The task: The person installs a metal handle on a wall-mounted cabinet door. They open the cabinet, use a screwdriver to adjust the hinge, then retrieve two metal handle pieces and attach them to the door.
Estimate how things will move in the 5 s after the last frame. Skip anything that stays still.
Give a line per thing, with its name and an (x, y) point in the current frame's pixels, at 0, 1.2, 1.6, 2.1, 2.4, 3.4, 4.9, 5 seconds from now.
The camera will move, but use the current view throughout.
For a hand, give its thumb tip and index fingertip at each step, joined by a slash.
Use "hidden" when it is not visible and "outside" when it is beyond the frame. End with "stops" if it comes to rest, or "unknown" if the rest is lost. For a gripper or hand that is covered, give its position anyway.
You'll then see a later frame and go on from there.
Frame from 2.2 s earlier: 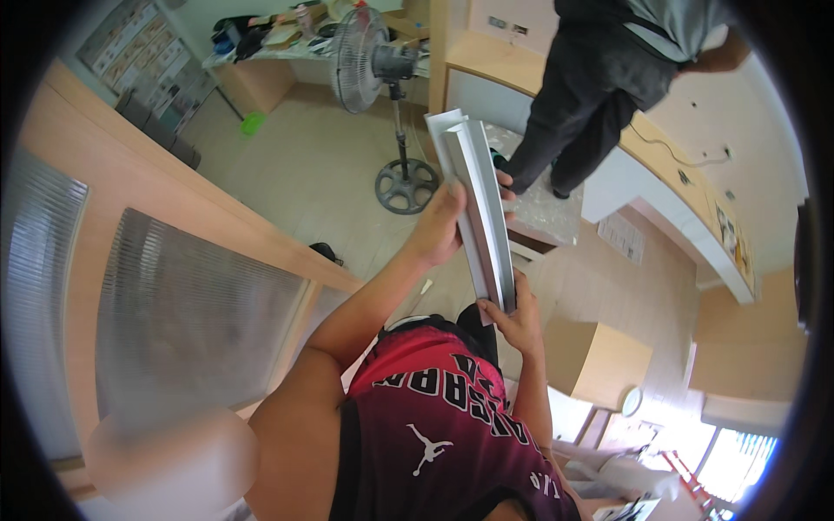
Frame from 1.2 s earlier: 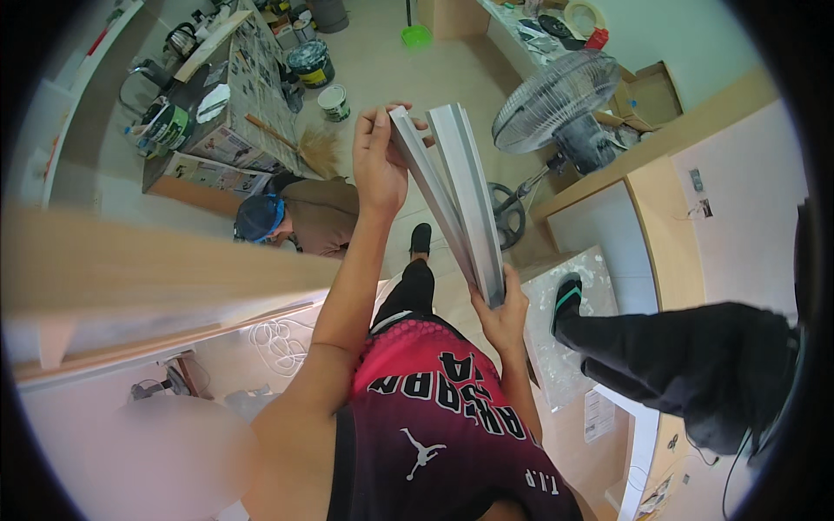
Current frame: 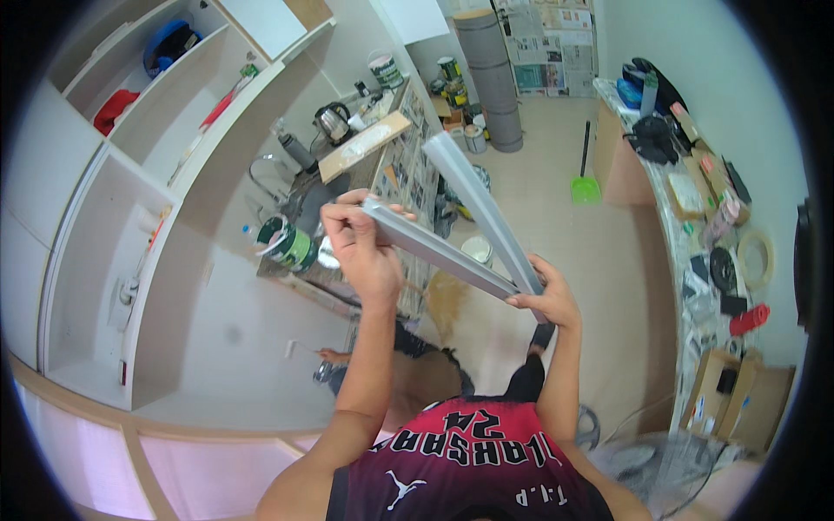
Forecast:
aluminium handle profile: (440, 251) (433, 109) (440, 126) (434, 126) (405, 112) (308, 68) (278, 59) (277, 60)
aluminium handle profile: (485, 212) (528, 71) (463, 69) (382, 77) (350, 96) stops
left hand: (359, 210)/(359, 214) (414, 95)/(422, 89) (430, 122)/(436, 121) (426, 129)/(424, 128) (400, 117)/(394, 113) (296, 69)/(303, 62) (271, 68)/(257, 77) (271, 69)/(257, 78)
right hand: (511, 303)/(517, 260) (538, 95)/(541, 94) (485, 80)/(481, 76) (402, 83)/(395, 79) (368, 98)/(360, 94) (321, 49)/(316, 53) (296, 43)/(298, 42) (295, 43)/(297, 42)

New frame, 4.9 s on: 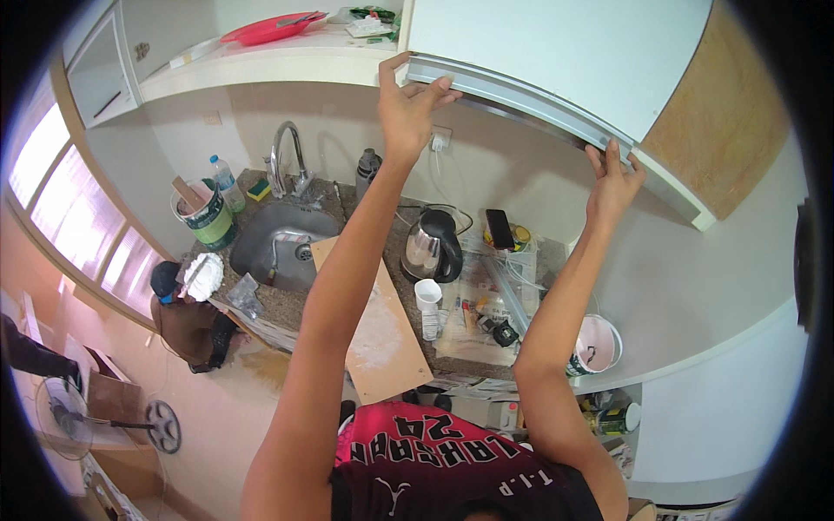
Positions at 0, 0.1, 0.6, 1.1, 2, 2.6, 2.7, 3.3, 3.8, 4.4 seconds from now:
aluminium handle profile: (524, 98) (521, 94) (519, 94) (533, 87) (524, 95) (513, 94) (513, 94) (511, 91) (504, 86) (516, 93)
left hand: (449, 80)/(413, 58) (446, 81)/(411, 60) (451, 91)/(415, 63) (442, 89)/(406, 51) (445, 88)/(424, 51) (427, 83)/(392, 28) (424, 83)/(390, 30) (434, 83)/(392, 13) (433, 78)/(390, 17) (419, 75)/(389, 18)
right hand: (612, 142)/(627, 152) (613, 141)/(627, 151) (617, 144)/(633, 152) (635, 155)/(645, 159) (616, 164)/(656, 158) (592, 140)/(622, 109) (594, 140)/(623, 108) (600, 137)/(629, 110) (608, 135)/(631, 113) (600, 135)/(618, 117)

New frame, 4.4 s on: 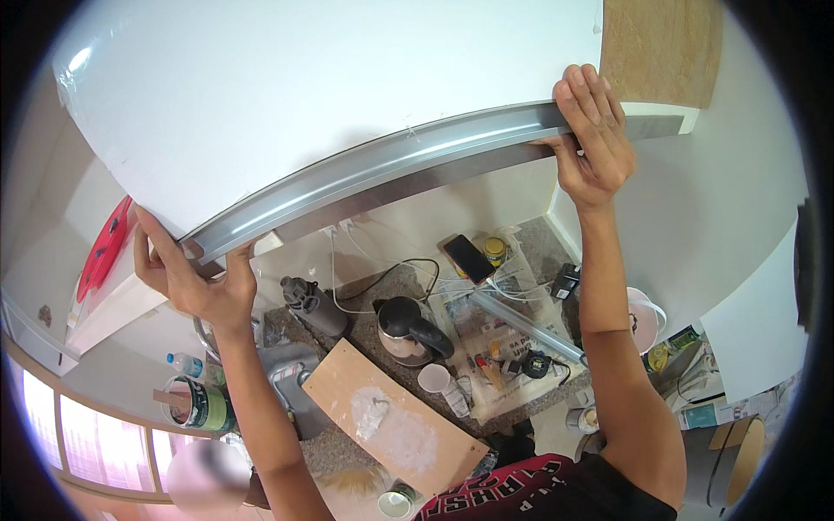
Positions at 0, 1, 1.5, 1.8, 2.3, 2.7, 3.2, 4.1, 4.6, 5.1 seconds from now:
aluminium handle profile: (375, 164) (313, 195) (344, 176) (355, 170) (445, 138) (416, 118) (460, 164) (553, 250) (553, 250) (535, 169)
steel range hood pull-out panel: (493, 162) (493, 162) (493, 162) (493, 162) (493, 162) (493, 162) (529, 126) (516, 141) stops
left hand: (247, 220)/(145, 205) (260, 226)/(133, 184) (271, 219)/(147, 176) (268, 220)/(174, 165) (207, 214)/(139, 180) (202, 207)/(133, 179) (228, 242)/(165, 181) (222, 276)/(174, 245) (385, 224)/(302, 155) (372, 164)/(364, 53)
right hand: (538, 122)/(554, 82) (431, 167)/(433, 62) (438, 165)/(449, 68) (494, 143)/(508, 68) (555, 131)/(591, 98) (564, 133)/(593, 103) (550, 119)/(527, 112) (537, 136)/(524, 132) (544, 128)/(547, 129) (550, 119)/(600, 53)

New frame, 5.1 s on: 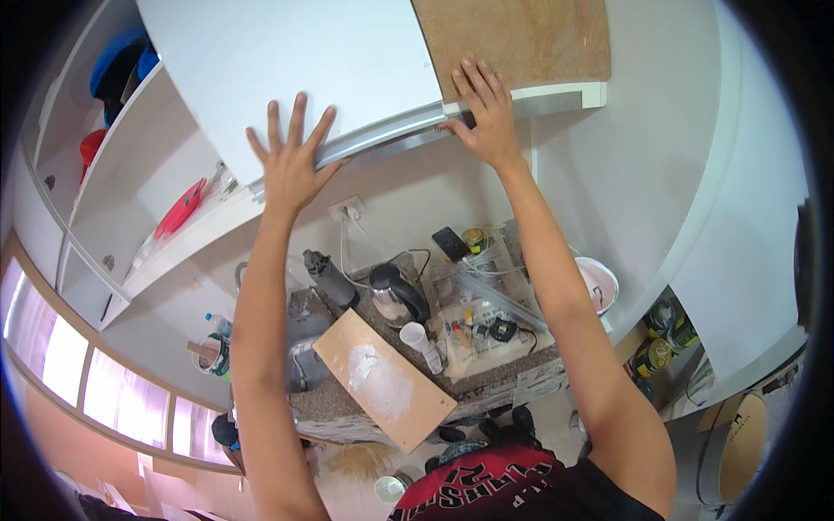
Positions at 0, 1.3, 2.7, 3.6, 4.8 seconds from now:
aluminium handle profile: (354, 141) (295, 170) (335, 167) (332, 158) (334, 154)
steel range hood pull-out panel: (440, 133) (440, 133) (440, 133) (440, 133) (438, 166)
left hand: (335, 160)/(321, 108) (279, 199)/(219, 170) (278, 213)/(255, 186) (282, 199)/(235, 173) (306, 394)/(299, 382)
right hand: (436, 121)/(449, 71) (404, 138)/(394, 95) (456, 139)/(449, 99) (454, 123)/(446, 89) (471, 155)/(462, 161)

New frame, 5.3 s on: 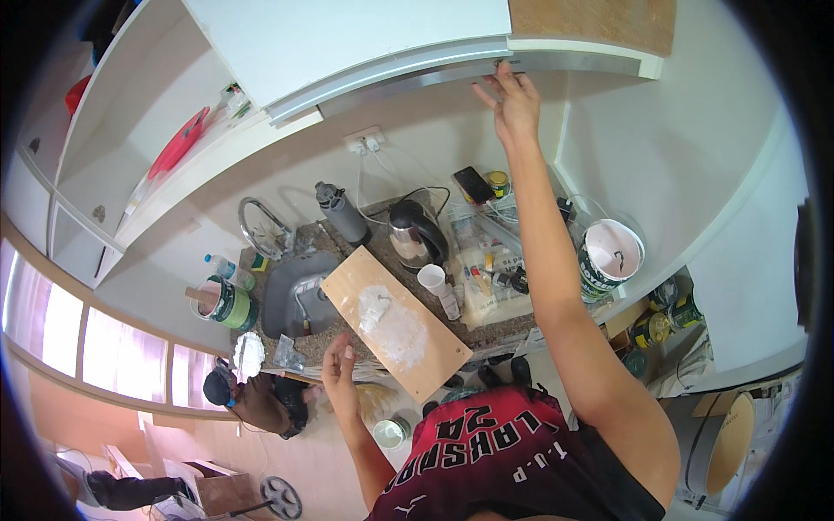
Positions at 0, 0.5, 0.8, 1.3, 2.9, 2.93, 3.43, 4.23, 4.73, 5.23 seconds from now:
aluminium handle profile: (502, 237) (502, 237) (502, 237) (502, 237) (499, 250) (497, 252) (617, 126) (594, 64) (592, 58) (585, 58)
steel range hood pull-out panel: (482, 68) (483, 84) (496, 109) (466, 97) (500, 78) stops
left hand: (349, 350)/(345, 338) (367, 362)/(366, 351) (372, 364)/(372, 353) (383, 376)/(382, 366) (418, 358)/(419, 344) (417, 347)/(416, 330) (489, 131)/(489, 125) (516, 75)/(507, 77) (529, 61)/(524, 70) (535, 65)/(531, 73)
right hand: (503, 67)/(499, 74) (526, 81)/(522, 80) (556, 106)/(551, 102) (495, 85)/(496, 87) (507, 272)/(511, 249) (502, 275)/(505, 251) (602, 149)/(631, 114) (622, 75)/(637, 78) (634, 72)/(649, 76) (637, 71)/(647, 69)

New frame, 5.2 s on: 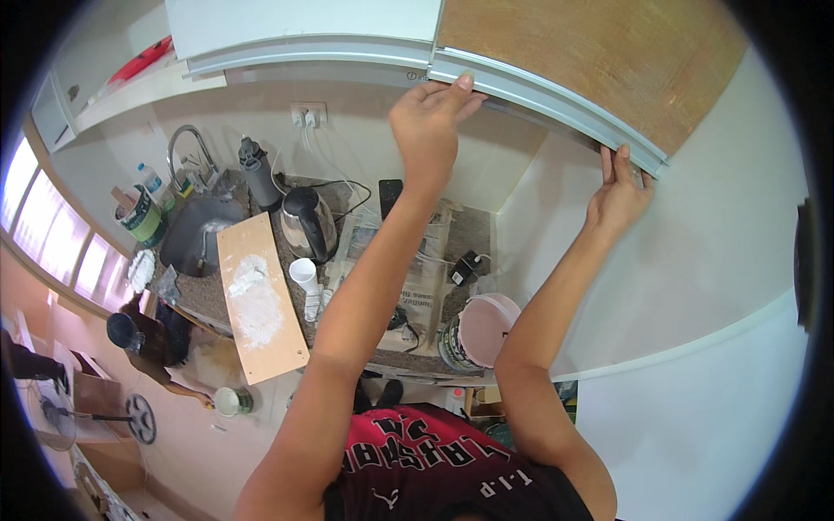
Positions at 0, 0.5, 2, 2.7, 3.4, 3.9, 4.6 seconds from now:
aluminium handle profile: (558, 102) (568, 101) (588, 104) (547, 92) (579, 90) (590, 94) (606, 108)
left hand: (466, 77)/(467, 88) (479, 82)/(473, 93) (481, 114)/(453, 94) (461, 73)/(463, 3) (464, 69)/outside (459, 66)/outside (602, 123)/(639, 69)
right hand: (621, 147)/(639, 154) (629, 149)/(634, 149) (634, 167)/(662, 150) (624, 156)/(652, 136) (638, 151)/(663, 129) (637, 149)/(657, 129) (628, 151)/(630, 141)

